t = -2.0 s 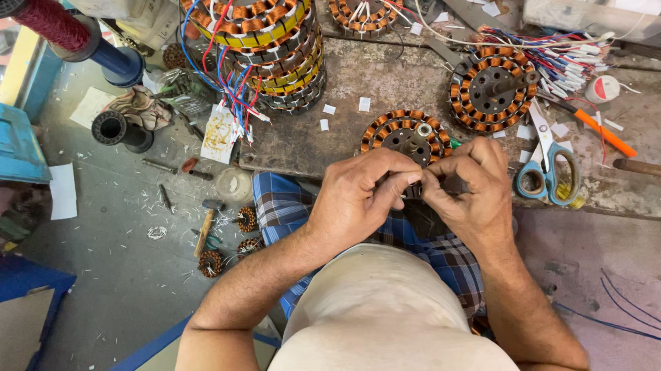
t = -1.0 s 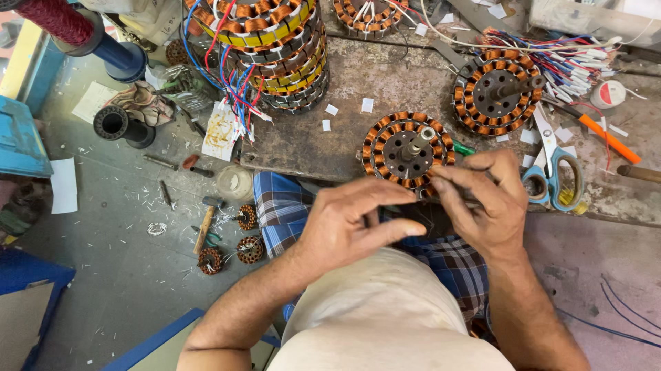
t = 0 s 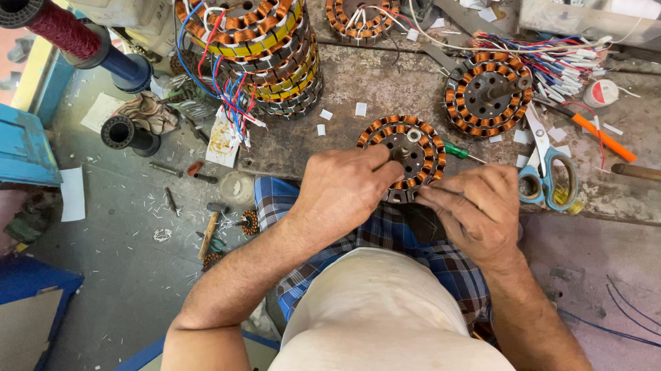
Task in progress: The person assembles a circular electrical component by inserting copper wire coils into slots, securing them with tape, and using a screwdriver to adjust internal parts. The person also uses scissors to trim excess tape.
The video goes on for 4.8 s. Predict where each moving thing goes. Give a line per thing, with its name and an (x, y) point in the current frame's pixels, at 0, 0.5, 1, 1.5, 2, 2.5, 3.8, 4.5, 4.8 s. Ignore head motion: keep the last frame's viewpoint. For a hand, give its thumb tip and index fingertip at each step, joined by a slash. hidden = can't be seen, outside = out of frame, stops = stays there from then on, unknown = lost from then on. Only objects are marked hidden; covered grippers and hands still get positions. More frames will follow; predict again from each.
left hand: (389, 181)/(390, 176) (400, 198)/(402, 188) (412, 174)/(407, 169) (386, 182)/(389, 174) (397, 192)/(404, 179) (401, 176)/(398, 170) (392, 211)/(394, 196) (418, 168)/(402, 164) (396, 162)/(397, 152)
right hand: (418, 200)/(424, 192) (430, 157)/(427, 154) (398, 199)/(408, 183) (423, 170)/(435, 165) (430, 169)/(444, 161) (401, 192)/(412, 182) (424, 162)/(434, 154) (403, 191)/(418, 175) (403, 180)/(413, 172)

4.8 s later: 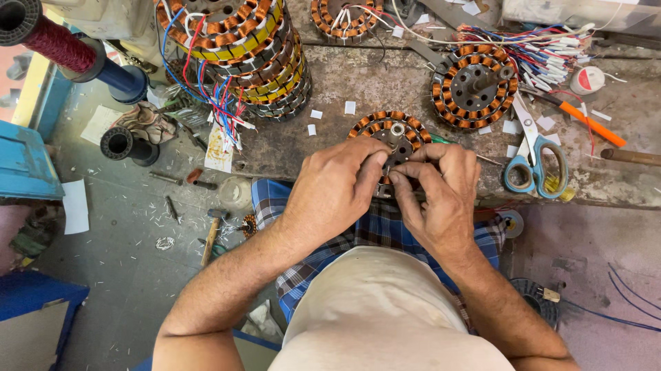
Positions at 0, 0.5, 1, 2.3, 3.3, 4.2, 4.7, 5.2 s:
copper-wound stator with shiny shaft: (389, 153) (389, 153) (387, 153) (390, 153) (388, 154) (386, 154) (380, 146) (382, 127)
blue-handled scissors: (534, 149) (534, 149) (535, 143) (482, 213) (584, 188) (574, 162) (575, 170) (575, 170)
roll of beige masking tape: hidden hidden hidden hidden hidden hidden (391, 177) (404, 161)
left hand: (382, 159)/(383, 150) (397, 177)/(395, 171) (399, 173)/(397, 167) (401, 173)/(399, 166) (400, 169)/(398, 163) (401, 140)/(395, 116) (348, 95)/(354, 103) (343, 78)/(350, 87)
right hand: (393, 177)/(401, 169) (472, 169)/(485, 157) (514, 170)/(532, 142) (487, 260)/(490, 204) (562, 230)/(592, 168) (561, 186)/(583, 164) (394, 198)/(408, 172) (409, 194)/(422, 167)

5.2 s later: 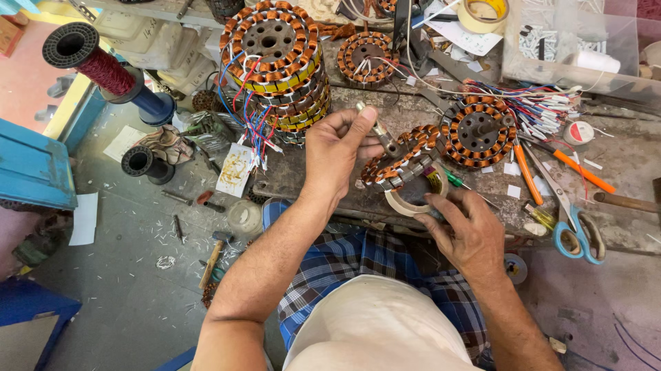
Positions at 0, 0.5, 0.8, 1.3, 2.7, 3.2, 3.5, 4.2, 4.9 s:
copper-wound stator with shiny shaft: (401, 156) (393, 126) (386, 116) (382, 113) stops
copper-wound stator with dark shaft: (478, 131) (478, 131) (478, 131) (473, 129) (420, 176) stops
left hand: (368, 114)/(372, 122) (371, 92)/(372, 97) (376, 90)/(367, 94) (372, 123)/(359, 103) (373, 196)/(370, 189) (392, 195)/(401, 185) (390, 190)/(404, 177) (426, 188)/(421, 182) (424, 178)/(418, 175)
right hand: (418, 221)/(431, 196) (419, 220)/(427, 194) (417, 228)/(421, 198) (479, 122)/(497, 116) (467, 165)/(471, 151) (428, 202)/(432, 184) (425, 196)/(431, 184) (443, 174)/(453, 163) (421, 201)/(429, 188)

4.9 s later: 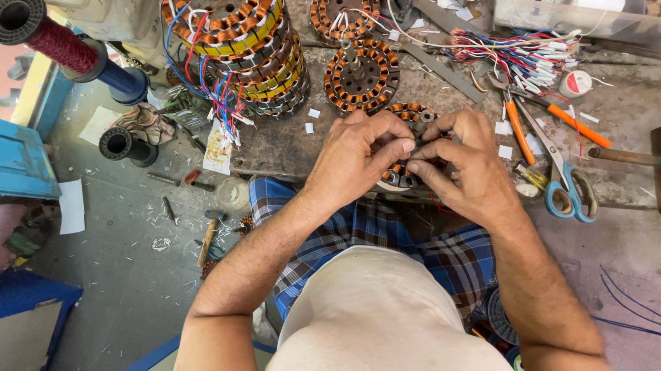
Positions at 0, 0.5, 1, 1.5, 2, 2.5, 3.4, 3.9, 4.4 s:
left hand: (412, 145)/(405, 142) (407, 139)/(401, 137) (395, 146)/(396, 133) (426, 155)/(425, 146) (383, 178)/(382, 170) (382, 205)/(385, 206) (371, 188)/(377, 191) (360, 206)/(358, 206) (389, 202)/(384, 187)
right hand: (411, 169)/(418, 155) (425, 161)/(435, 150) (439, 152)/(448, 142) (441, 159)/(452, 149) (425, 162)/(431, 153) (421, 170)/(426, 161) (418, 165)/(423, 150) (416, 170)/(425, 154) (424, 157)/(435, 149)

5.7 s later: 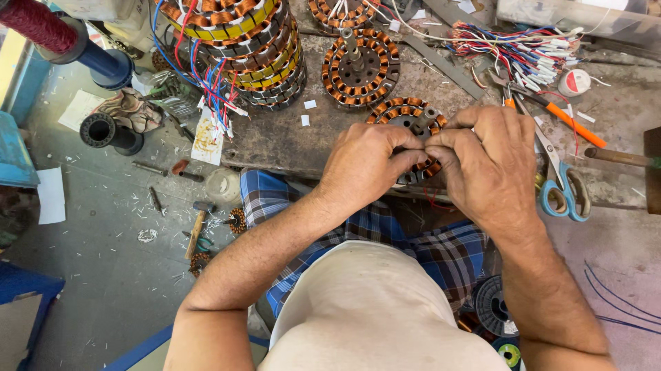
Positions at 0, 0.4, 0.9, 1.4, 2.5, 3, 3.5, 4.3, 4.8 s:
left hand: (423, 158)/(419, 151) (423, 152)/(423, 147) (425, 149)/(423, 142) (416, 157)/(413, 153) (415, 164)/(417, 155) (416, 166)/(415, 157) (413, 187)/(425, 174) (406, 164)/(401, 154) (416, 166)/(408, 155)
right hand: (429, 151)/(439, 140) (431, 163)/(439, 151) (413, 166)/(423, 156) (429, 163)/(435, 154) (433, 169)/(437, 156) (429, 161)/(433, 147) (421, 159)/(423, 143) (410, 196)/(417, 173) (410, 194)/(418, 177)

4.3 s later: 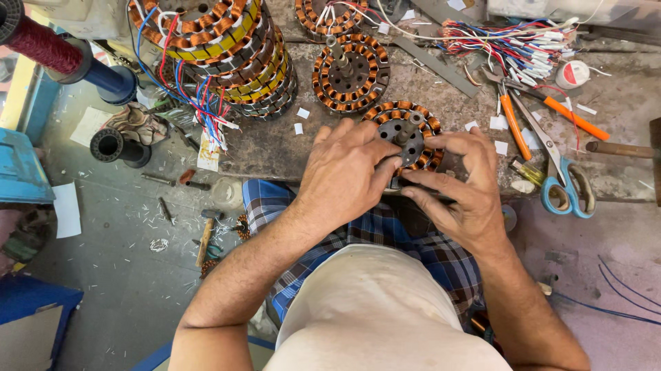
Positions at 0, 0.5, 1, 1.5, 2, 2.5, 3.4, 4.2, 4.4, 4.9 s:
left hand: (397, 165)/(392, 155) (408, 166)/(400, 155) (390, 177)/(401, 169) (405, 183)/(413, 172) (404, 161)/(406, 153) (402, 158)/(402, 150) (383, 172)/(381, 146) (394, 170)/(383, 156) (399, 167)/(393, 156) (412, 185)/(404, 175)
right hand: (405, 197)/(410, 173) (405, 195)/(411, 177) (419, 168)/(428, 153) (420, 149)/(427, 136) (409, 179)/(416, 165) (394, 185)/(404, 168) (416, 171)/(422, 157) (411, 171)/(418, 160) (411, 170)/(418, 159) (408, 159)/(413, 146)

